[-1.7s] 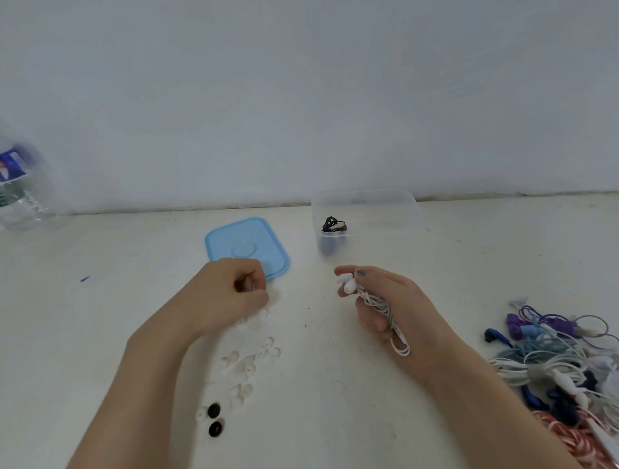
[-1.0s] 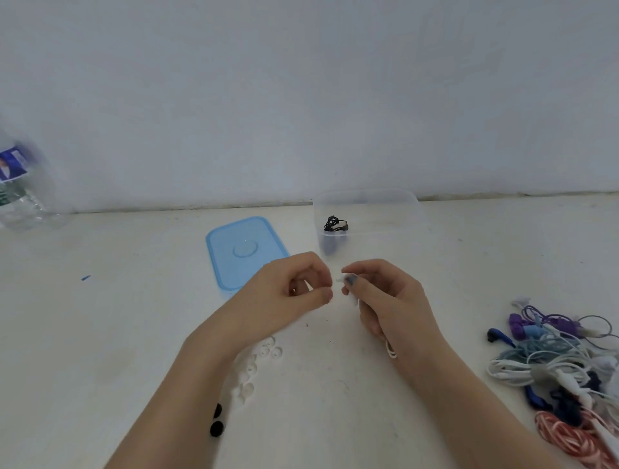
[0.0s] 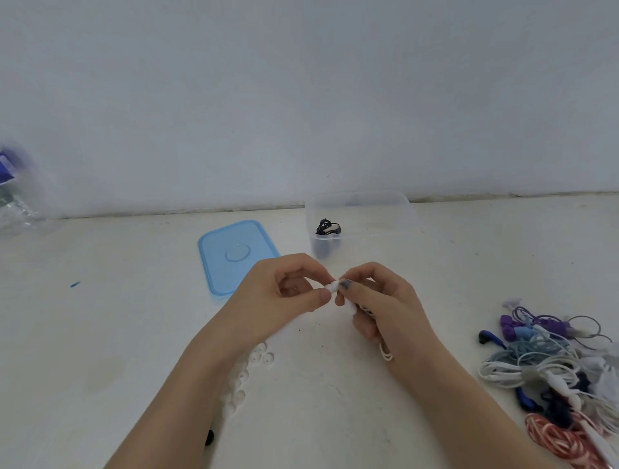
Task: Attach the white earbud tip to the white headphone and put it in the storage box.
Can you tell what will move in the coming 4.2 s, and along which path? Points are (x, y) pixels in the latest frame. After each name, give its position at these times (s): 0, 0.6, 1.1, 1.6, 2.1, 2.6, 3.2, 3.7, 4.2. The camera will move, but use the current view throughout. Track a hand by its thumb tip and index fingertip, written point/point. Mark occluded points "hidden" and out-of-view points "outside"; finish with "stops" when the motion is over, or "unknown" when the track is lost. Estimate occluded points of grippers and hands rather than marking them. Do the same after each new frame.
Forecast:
white coiled earphones: (368, 312) (374, 315) (363, 261) (332, 225) stops
white coiled earphones: (528, 373) (528, 373) (528, 373) (528, 373) (528, 373) (497, 352) (431, 313) (378, 312) (370, 292)
left hand: (331, 290)/(331, 282) (329, 290)/(332, 285) (308, 232)/(314, 230) (316, 218)/(309, 218) (442, 341)/(431, 331) (429, 348)/(427, 342) (409, 313)/(407, 285) (370, 290)/(371, 271) (340, 295)/(363, 277)
right hand: (344, 284)/(346, 288) (343, 285)/(346, 292) (337, 231)/(336, 229) (335, 201)/(327, 208) (504, 330)/(476, 319) (479, 337)/(475, 331) (412, 286)/(401, 261) (381, 264)/(369, 271) (365, 279)/(352, 263)

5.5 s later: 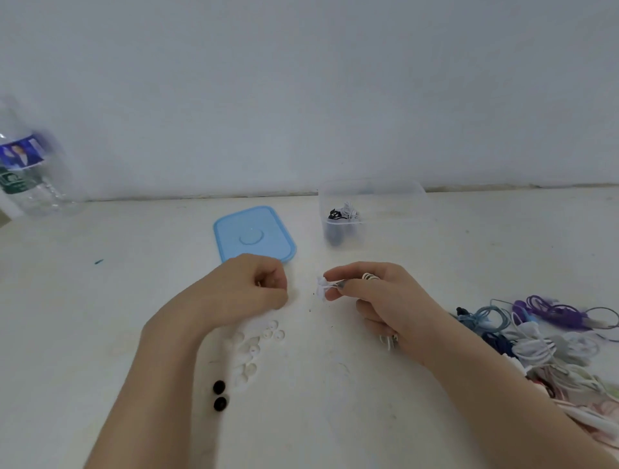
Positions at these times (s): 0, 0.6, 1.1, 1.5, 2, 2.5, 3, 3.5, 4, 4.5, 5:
white coiled earphones: (369, 293) (366, 297) (376, 291) (386, 284) (382, 282) (380, 281) (378, 282) (386, 283) stops
white silicone ear tip: hidden (271, 333) (286, 291) (334, 289) (336, 284) (338, 275) (338, 275) (344, 275) (347, 276) stops
left hand: (278, 298)/(281, 300) (267, 339)/(277, 328) (283, 296)/(286, 292) (329, 294)/(335, 289) (335, 289)/(335, 281) (340, 276)/(332, 275) (343, 282)/(332, 275) (341, 280)/(343, 272) (345, 281)/(343, 273) (344, 281)/(348, 271) (349, 280)/(351, 272)
right hand: (344, 288)/(328, 280) (343, 298)/(324, 287) (346, 273)/(338, 269) (363, 267)/(353, 261) (354, 268)/(349, 265) (352, 273)/(349, 268) (350, 272)/(345, 271) (358, 274)/(357, 273) (360, 274)/(352, 273) (361, 274)/(356, 272) (361, 272)/(358, 273)

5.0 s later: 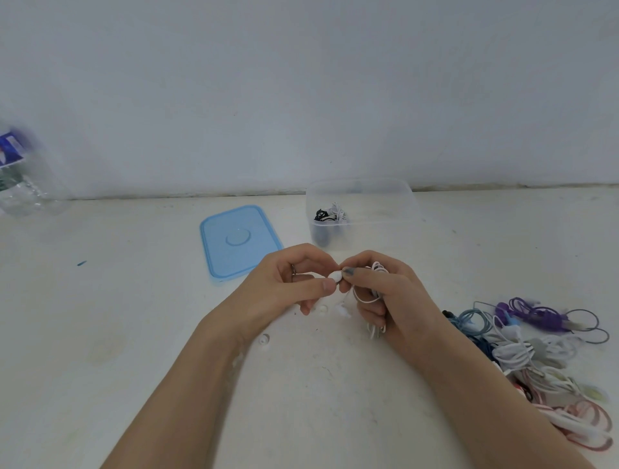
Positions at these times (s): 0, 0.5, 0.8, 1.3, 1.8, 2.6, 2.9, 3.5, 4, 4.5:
white silicone ear tip: (335, 277) (335, 276) (337, 271) (338, 269) (335, 265) (349, 249) hidden hidden hidden hidden
white silicone ear tip: (323, 308) (323, 308) (323, 308) (323, 308) (323, 308) (323, 308) (323, 308) (325, 312) (326, 282) (325, 283)
left hand: (333, 284)/(336, 275) (337, 283)/(339, 275) (337, 273)/(339, 271) (333, 267)/(340, 269) (321, 249)/(338, 268) (344, 289)/(344, 286) (331, 268)/(331, 270) (320, 319)/(327, 307) (327, 286)/(325, 283) (328, 290)/(326, 283)
right hand: (346, 275)/(343, 276) (345, 277)/(345, 277) (345, 272)/(343, 276) (346, 269)/(346, 276) (347, 267)/(345, 272) (357, 256)/(344, 249) (342, 268)/(350, 268) (352, 270)/(339, 260) (341, 280)/(328, 274) (342, 276)/(342, 278)

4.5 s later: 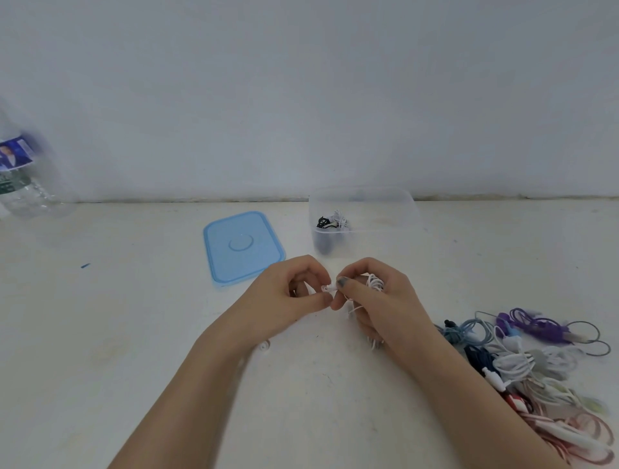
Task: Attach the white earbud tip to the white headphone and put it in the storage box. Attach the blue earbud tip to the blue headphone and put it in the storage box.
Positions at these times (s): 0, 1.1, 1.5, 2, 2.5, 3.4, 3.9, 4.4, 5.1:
white coiled earphones: (370, 295) (376, 302) (376, 302) (375, 300) (359, 306) (333, 211) (323, 216) stops
light blue coiled earphones: (467, 333) (467, 333) (467, 333) (467, 333) (467, 333) (467, 333) (467, 333) (435, 324) (389, 274)
white silicone ear tip: (327, 289) (336, 283) (337, 284) (340, 281) hidden hidden hidden hidden hidden
left hand: (329, 297)/(328, 290) (339, 288)/(335, 281) (340, 290)/(334, 286) (337, 279)/(337, 283) (320, 278)/(329, 282) (309, 207)/(307, 226) (356, 291)/(345, 290) (378, 338)/(370, 312) (387, 341)/(395, 319)
right hand: (343, 282)/(343, 285) (345, 276)/(348, 285) (345, 276)/(347, 285) (349, 275)/(348, 281) (328, 313)/(332, 290) (328, 176)/(329, 187) (439, 322)/(426, 307) (447, 328)/(440, 318) (398, 257)/(370, 238)

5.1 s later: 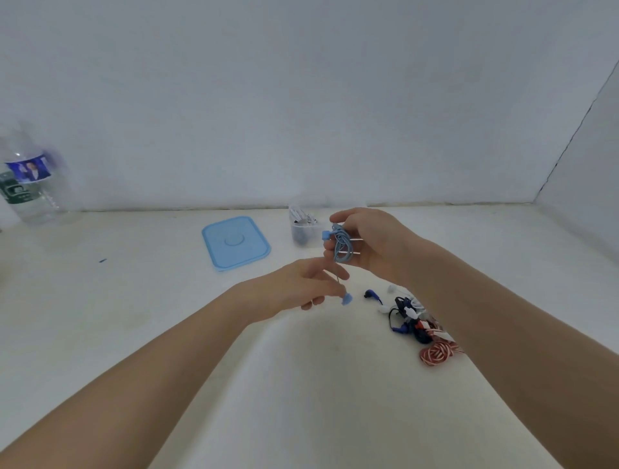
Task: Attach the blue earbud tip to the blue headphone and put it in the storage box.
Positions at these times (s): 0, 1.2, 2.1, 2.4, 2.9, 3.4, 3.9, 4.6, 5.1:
light blue coiled earphones: (341, 244) (309, 288) (306, 294) (312, 292) (343, 270) (352, 269) stops
translucent bluish ear tip: hidden hidden (240, 314) (241, 311) (304, 280) (331, 282) (331, 275) stops
left hand: (343, 288)/(348, 277) (265, 273)/(275, 274) (237, 310)/(237, 312) (234, 309)/(227, 310) (302, 276)/(297, 278) (324, 284)/(327, 281) (328, 277)/(325, 277) (334, 281)/(324, 276) (327, 279)/(330, 273)
right hand: (348, 235)/(330, 224) (297, 291)/(298, 288) (295, 298)/(292, 298) (298, 291)/(295, 290) (330, 265)/(327, 261) (342, 269)/(336, 263) (341, 268)/(335, 264) (338, 273)/(331, 270) (339, 271)/(337, 268)

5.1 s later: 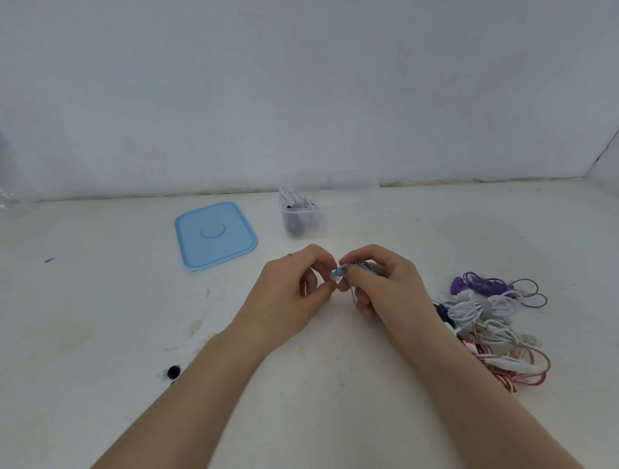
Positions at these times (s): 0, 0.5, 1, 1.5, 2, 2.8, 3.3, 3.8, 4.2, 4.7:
light blue coiled earphones: (362, 271) (376, 292) (383, 296) (381, 293) (379, 292) (371, 289) (371, 289) (364, 297) (365, 297) (359, 297)
translucent bluish ear tip: (335, 276) (339, 275) (341, 275) (342, 269) (340, 268) (344, 257) (344, 254) (341, 254) stops
left hand: (329, 283)/(333, 275) (336, 284)/(338, 273) (337, 284)/(340, 273) (337, 274)/(343, 268) (333, 272)/(339, 272) (335, 264)/(335, 260) (337, 259)/(339, 257) (334, 261)/(337, 255) (339, 263)/(338, 252) (332, 259)/(332, 256)
right hand: (345, 272)/(342, 268) (351, 272)/(345, 271) (348, 272)/(342, 272) (347, 269)/(348, 271) (343, 270)/(347, 272) (345, 260)/(341, 260) (345, 255)/(338, 255) (339, 256)/(341, 264) (340, 254)/(340, 262) (338, 254)/(342, 268)

